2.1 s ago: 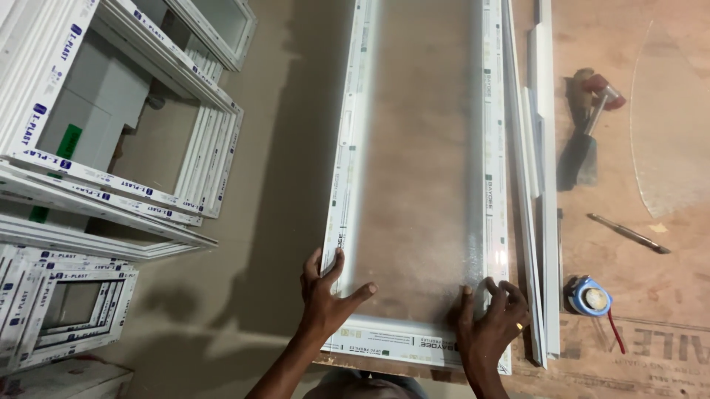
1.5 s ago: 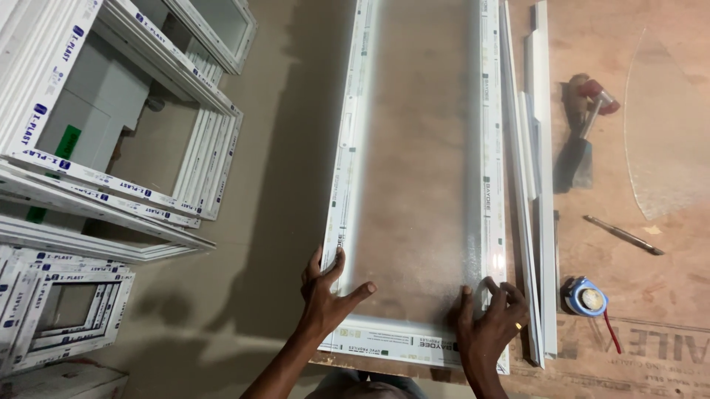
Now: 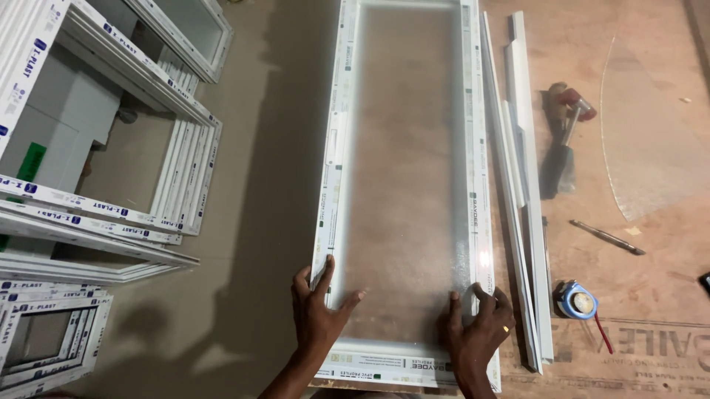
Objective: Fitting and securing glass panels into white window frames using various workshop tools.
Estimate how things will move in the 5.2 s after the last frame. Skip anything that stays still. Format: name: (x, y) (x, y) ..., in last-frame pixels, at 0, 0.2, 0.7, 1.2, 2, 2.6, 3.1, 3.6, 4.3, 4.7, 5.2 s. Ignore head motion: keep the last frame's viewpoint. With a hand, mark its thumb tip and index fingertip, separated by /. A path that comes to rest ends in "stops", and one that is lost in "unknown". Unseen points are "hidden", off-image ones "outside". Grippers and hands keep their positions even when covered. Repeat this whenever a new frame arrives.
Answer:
frosted glass pane: (404, 172) (404, 173) (406, 176) (405, 179) (403, 180) (406, 188) (416, 182) (414, 173) (428, 210) (431, 196) (433, 191)
white window frame with green labels: (404, 177) (404, 177) (404, 181) (403, 185) (400, 185) (401, 197) (413, 191) (412, 179) (426, 206) (431, 189) (436, 184)
left hand: (361, 299)/(331, 259) (362, 298)/(331, 258) (364, 295)/(332, 257) (365, 295)/(335, 255) (368, 294)/(338, 252) (366, 291)/(343, 253) (352, 280)/(348, 255) (344, 279)/(348, 253) (385, 187)/(344, 153) (387, 174)/(350, 143) (385, 170)/(352, 141)
right hand: (454, 296)/(478, 288) (454, 294)/(476, 288) (456, 291)/(476, 286) (456, 288)/(478, 286) (459, 288)/(480, 282) (466, 286)/(486, 278) (480, 275)/(491, 271) (488, 264)/(506, 261) (489, 152)/(503, 152) (497, 149)/(507, 149) (497, 150)/(499, 149)

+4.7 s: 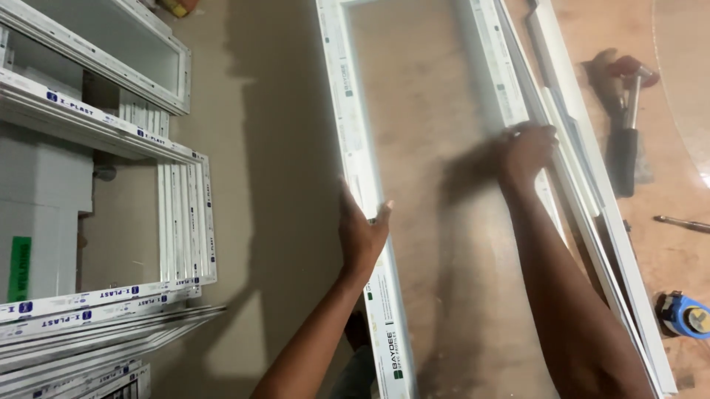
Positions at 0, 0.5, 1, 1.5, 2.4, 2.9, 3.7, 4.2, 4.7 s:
frosted glass pane: (446, 211) (446, 207) (440, 203) (461, 197) (454, 235) (444, 197) (436, 188) (447, 215) (444, 223)
white window frame with green labels: (446, 211) (447, 206) (440, 202) (461, 202) (456, 239) (444, 202) (435, 189) (448, 214) (445, 220)
left hand: (391, 204)/(338, 178) (387, 200)/(341, 174) (384, 200)/(339, 174) (380, 201)/(340, 173) (357, 193)/(326, 159) (380, 198)/(359, 166) (367, 193)/(367, 166) (380, 184)/(335, 150) (371, 165)/(352, 143)
right hand: (510, 134)/(521, 132) (511, 137)/(513, 135) (508, 138)/(514, 133) (520, 155)/(541, 142) (560, 272)/(559, 268) (543, 261)/(544, 259) (528, 259)/(538, 238) (507, 105)/(519, 111) (484, 71)/(500, 74)

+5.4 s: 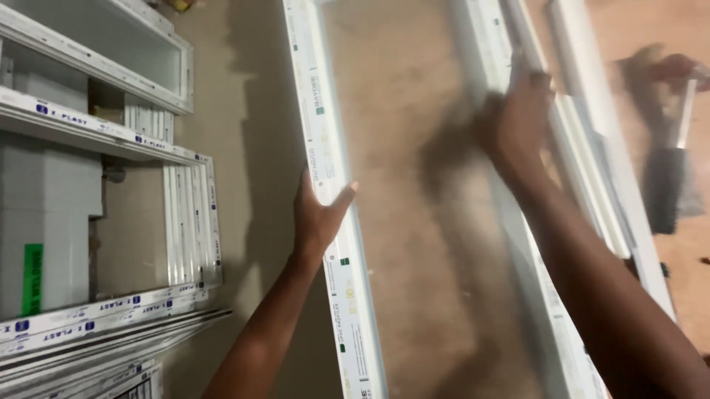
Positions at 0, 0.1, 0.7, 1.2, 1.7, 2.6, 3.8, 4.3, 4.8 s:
frosted glass pane: (433, 238) (432, 237) (444, 262) (484, 311) stops
white window frame with green labels: (433, 238) (432, 237) (474, 295) stops
left hand: (355, 185)/(324, 160) (353, 187)/(321, 163) (383, 226)/(372, 195) outside/(518, 372) outside outside outside (573, 360)/(505, 300) (537, 336)/(494, 289)
right hand: (494, 98)/(523, 58) (512, 143)/(534, 107) outside outside outside outside unknown

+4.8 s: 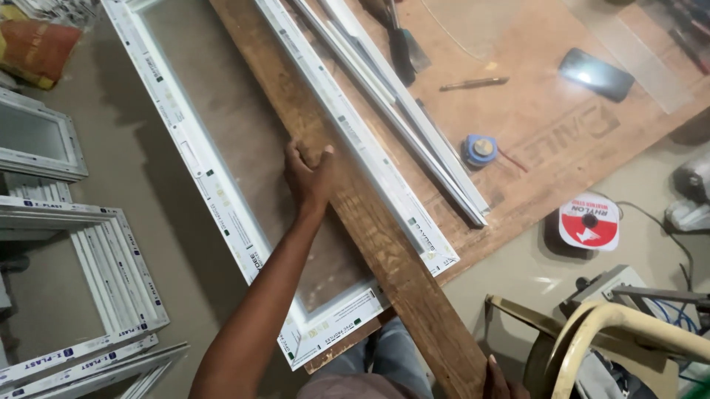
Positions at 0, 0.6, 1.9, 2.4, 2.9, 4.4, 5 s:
long wooden plank: (338, 177) (337, 149) (326, 155) (326, 151) (365, 126) (366, 81) (421, 44)
left hand: (329, 149)/(294, 136) (332, 129)/(293, 107) (345, 124)/(287, 104) (338, 128)/(290, 102) (312, 161)/(277, 136) (263, 222)/(232, 209) (268, 222)/(238, 209)
right hand: (489, 373)/(492, 357) (484, 373)/(487, 354) (424, 255)/(448, 238) (413, 273)/(418, 278) (468, 217)/(471, 220) (463, 197)/(497, 154) (490, 175)/(528, 150)

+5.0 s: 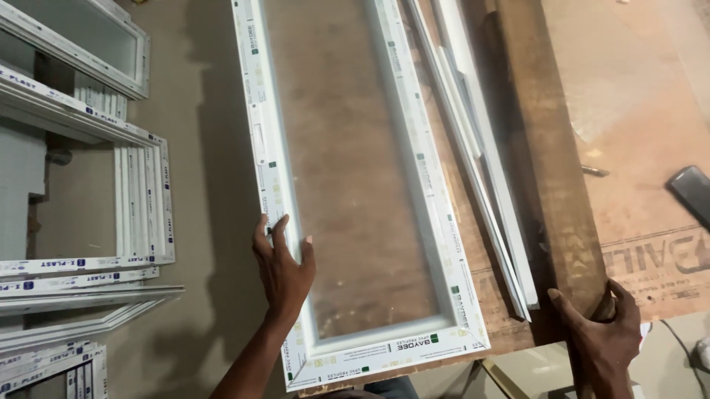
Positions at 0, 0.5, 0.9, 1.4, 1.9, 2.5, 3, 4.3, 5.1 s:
long wooden plank: (549, 139) (590, 145) (594, 141) stops
left hand: (309, 240)/(285, 216) (309, 241)/(287, 217) (308, 241)/(284, 218) (302, 245)/(270, 222) (303, 250)/(262, 231) (301, 250)/(260, 232) (297, 249)/(258, 232) (292, 241)/(257, 222) (325, 247)/(331, 215)
right hand: (554, 292)/(601, 282) (588, 285)/(641, 283) (593, 279)/(638, 273) (465, 288)/(478, 263) (440, 272)/(459, 246) (439, 257)/(453, 261) (442, 258)/(448, 265) (438, 257)/(443, 263) (429, 239)/(437, 259)

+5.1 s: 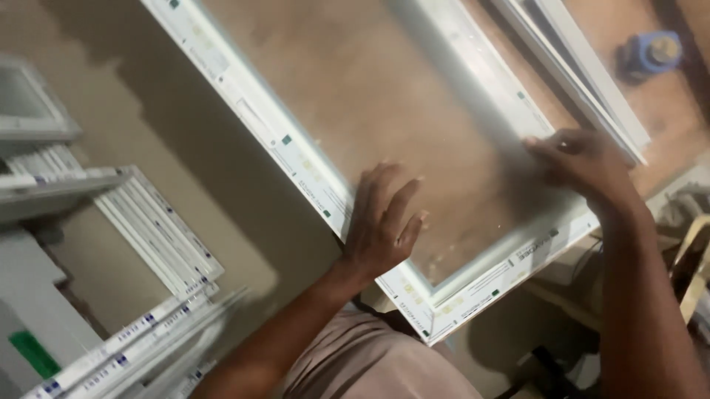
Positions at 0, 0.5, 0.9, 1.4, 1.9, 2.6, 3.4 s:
frosted glass pane: (361, 83) (339, 55) (326, 64) (302, 68) (306, 61) (332, 96) (331, 131)
left hand: (419, 215)/(412, 178) (508, 153)/(529, 99) (530, 175)/(511, 159) (523, 186)/(495, 170) (535, 194)/(504, 180) (547, 177)/(509, 166) (396, 49)/(367, 23)
right hand: (529, 142)/(541, 158) (532, 147)/(538, 164) (542, 171)/(542, 181) (515, 277)/(515, 279) (513, 279)/(503, 282) (504, 271)/(493, 281) (468, 274)/(470, 276)

